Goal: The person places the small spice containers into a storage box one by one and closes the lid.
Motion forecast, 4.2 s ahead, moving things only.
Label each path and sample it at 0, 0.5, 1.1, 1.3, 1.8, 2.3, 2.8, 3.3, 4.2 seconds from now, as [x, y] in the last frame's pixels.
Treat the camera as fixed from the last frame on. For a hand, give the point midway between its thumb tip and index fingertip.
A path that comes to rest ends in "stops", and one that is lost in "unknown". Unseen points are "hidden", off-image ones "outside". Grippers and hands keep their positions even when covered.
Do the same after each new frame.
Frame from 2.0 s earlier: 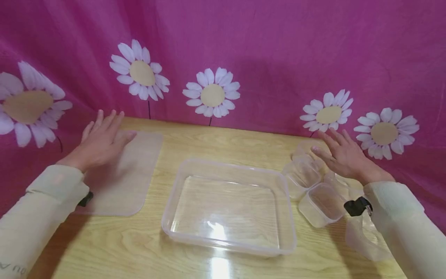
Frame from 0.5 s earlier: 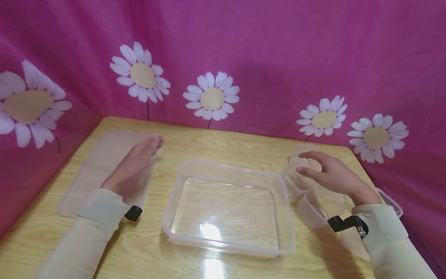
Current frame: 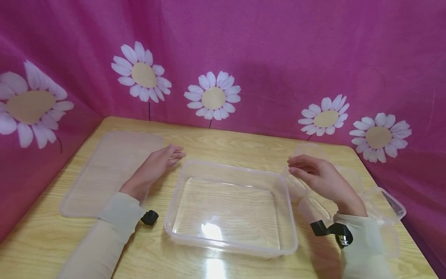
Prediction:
small clear plastic container: [298, 180] [298, 180] [299, 179] [299, 179] [300, 178] [299, 171] [300, 160] [290, 158] [241, 179]
left hand: [184, 147] [194, 159] [199, 163] stops
right hand: [288, 166] [287, 167] [289, 178] [287, 178] [285, 179] [289, 173] [294, 163] [286, 166] [240, 191]

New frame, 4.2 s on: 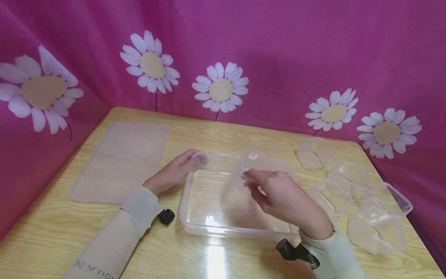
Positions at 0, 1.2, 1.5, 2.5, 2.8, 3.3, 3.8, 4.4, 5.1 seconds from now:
small clear plastic container: [249, 170] [215, 196] [211, 195] [207, 201] stops
right hand: [248, 182] [214, 209] [209, 212] [205, 220] [201, 225] [198, 226] [198, 226] [199, 218] [262, 170]

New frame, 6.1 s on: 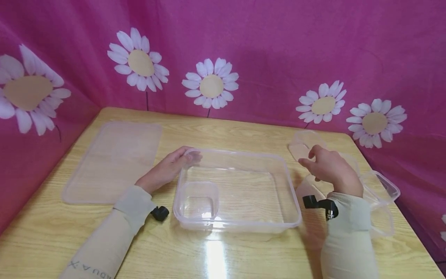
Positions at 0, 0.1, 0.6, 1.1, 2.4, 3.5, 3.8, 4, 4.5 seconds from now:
small clear plastic container: [317, 191] [317, 191] [315, 189] [312, 186] [306, 173] [296, 152] [290, 149] [285, 148] [273, 149]
right hand: [302, 163] [304, 167] [304, 172] [302, 169] [293, 165] [297, 146] [289, 145] [284, 146] [269, 148]

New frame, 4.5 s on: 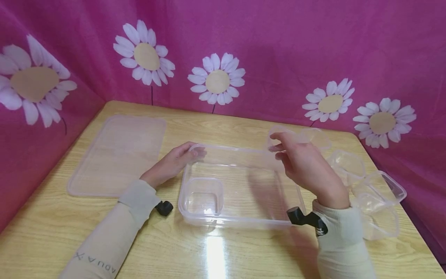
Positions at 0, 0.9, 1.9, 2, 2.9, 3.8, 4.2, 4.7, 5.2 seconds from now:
small clear plastic container: [284, 147] [262, 149] [215, 161] [214, 160] [206, 164] stops
right hand: [276, 146] [253, 159] [212, 169] [211, 170] [200, 173] [200, 178] [201, 179] [199, 178] [205, 164]

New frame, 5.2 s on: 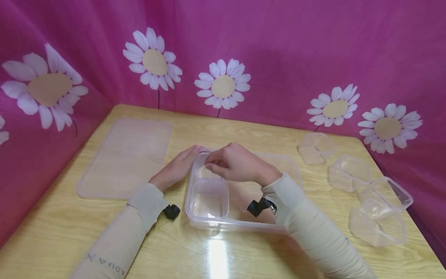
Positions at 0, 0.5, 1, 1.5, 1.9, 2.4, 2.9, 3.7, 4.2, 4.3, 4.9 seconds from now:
small clear plastic container: [349, 174] [349, 174] [349, 174] [349, 174] [349, 174] [349, 174] [346, 176] [343, 175] [341, 175] [339, 175] [331, 173]
right hand: [211, 167] [243, 158] [288, 152] [312, 150] [331, 153] [334, 167] [329, 179] [327, 181] [325, 180] [323, 179] [316, 175]

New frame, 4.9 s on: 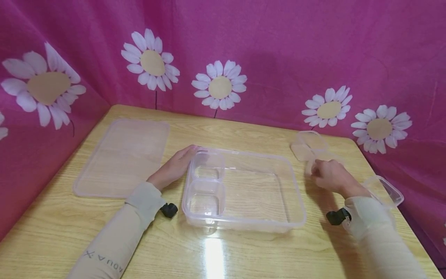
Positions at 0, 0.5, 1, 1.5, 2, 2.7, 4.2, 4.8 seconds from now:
small clear plastic container: [324, 170] [318, 170] [314, 166] [316, 160] [318, 150] [304, 138] [251, 183] [244, 193]
right hand: [311, 174] [307, 174] [306, 170] [310, 163] [313, 155] [295, 151] [243, 194] [236, 206]

